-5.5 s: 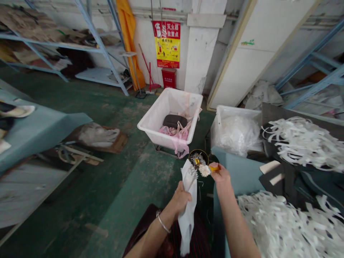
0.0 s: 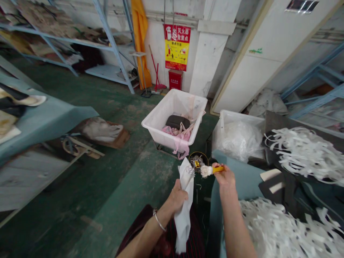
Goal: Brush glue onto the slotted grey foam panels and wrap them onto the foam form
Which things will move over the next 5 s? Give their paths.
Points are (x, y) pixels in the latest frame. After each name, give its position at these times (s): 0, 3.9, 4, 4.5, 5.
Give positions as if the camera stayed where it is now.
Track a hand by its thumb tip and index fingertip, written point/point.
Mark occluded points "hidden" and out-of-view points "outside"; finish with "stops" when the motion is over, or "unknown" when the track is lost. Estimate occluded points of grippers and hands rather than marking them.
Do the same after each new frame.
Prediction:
yellow-handled glue brush: (214, 170) (262, 201) (266, 213) outside outside
white wiping sheet: (184, 204) (208, 192) (214, 189) (236, 185) (229, 181)
left hand: (186, 197)/(184, 186) (218, 187)/(217, 173) (227, 185)/(224, 174) (248, 183)/(242, 176) outside
right hand: (223, 165)/(225, 167) (270, 193)/(277, 207) (284, 208)/(292, 222) outside unknown

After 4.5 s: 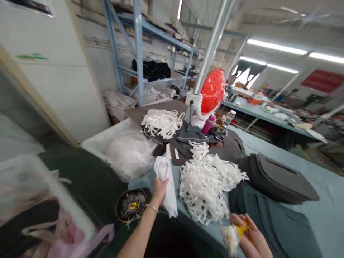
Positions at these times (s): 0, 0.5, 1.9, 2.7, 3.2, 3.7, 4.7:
yellow-handled glue brush: (239, 231) outside hidden outside hidden hidden outside
white wiping sheet: (167, 186) (156, 183) stops
dark green fabric panel: (279, 228) (279, 228) (279, 228) (279, 228) (274, 223) (276, 224) (317, 253)
left hand: (169, 179)/(163, 177) (241, 223)/(231, 216) outside outside outside outside outside
right hand: (242, 214)/(246, 217) outside unknown

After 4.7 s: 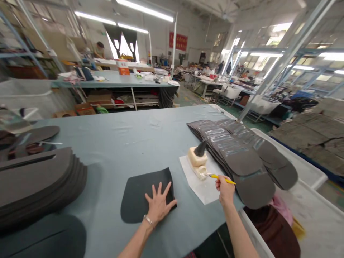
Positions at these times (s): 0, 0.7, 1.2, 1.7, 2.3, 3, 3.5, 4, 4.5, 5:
yellow-handled glue brush: (217, 177) (218, 178) (153, 185) outside outside (24, 178) outside outside outside (30, 168)
dark green fabric panel: (147, 195) (157, 188) (138, 194) stops
slotted grey foam panel: (30, 176) (30, 176) (30, 176) (30, 176) (30, 176) (30, 176) (30, 176) (30, 176) (30, 176) (14, 183)
left hand: (175, 200)/(169, 184) (168, 196)/(164, 187) (143, 208)/(146, 208) outside outside outside outside outside outside outside/(10, 168)

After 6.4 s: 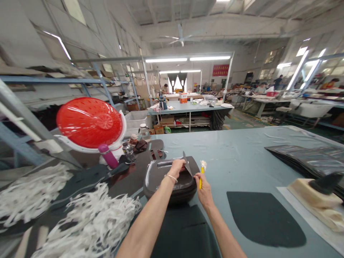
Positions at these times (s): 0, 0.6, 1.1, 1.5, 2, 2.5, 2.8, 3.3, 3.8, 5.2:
yellow-handled glue brush: (202, 176) (226, 190) (315, 222) (303, 203) (296, 173) (299, 203) (297, 201) (296, 202) (288, 198) (262, 192)
slotted grey foam panel: (169, 174) (194, 190) (272, 226) (274, 213) (271, 189) (270, 214) (270, 212) (268, 211) (264, 209) (267, 196)
dark green fabric panel: (175, 233) (175, 233) (175, 233) (175, 233) (175, 233) (175, 233) (175, 233) (175, 233) (175, 233) outside
left hand: (188, 158)/(187, 160) (179, 180)/(183, 173) (244, 215)/(238, 218) (248, 206)/(238, 206) (245, 188)/(235, 187) (244, 208)/(237, 208) (243, 209)/(237, 206) (239, 208)/(237, 204) (237, 208)/(233, 204) (188, 220)/(176, 223)
right hand: (198, 178)/(196, 176) (221, 187)/(220, 186) (302, 220)/(304, 220) (295, 205)/(293, 203) (288, 179)/(287, 177) (292, 208)/(291, 205) (290, 206)/(290, 204) (287, 205)/(289, 203) (283, 202)/(283, 200) (258, 202)/(256, 197)

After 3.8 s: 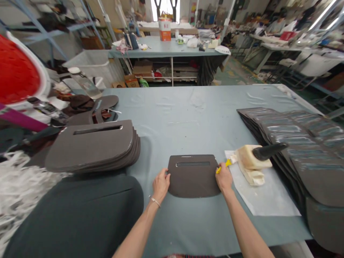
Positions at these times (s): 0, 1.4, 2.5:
yellow-handled glue brush: (225, 165) (197, 162) (206, 178)
slotted grey foam panel: (193, 176) (197, 167) (197, 167)
dark green fabric panel: (78, 215) (91, 214) (181, 199)
left hand: (169, 175)/(168, 171) (76, 201)/(56, 207) (164, 178)/(167, 171)
right hand: (218, 168)/(220, 166) (189, 171)/(191, 166) (203, 179)/(204, 175)

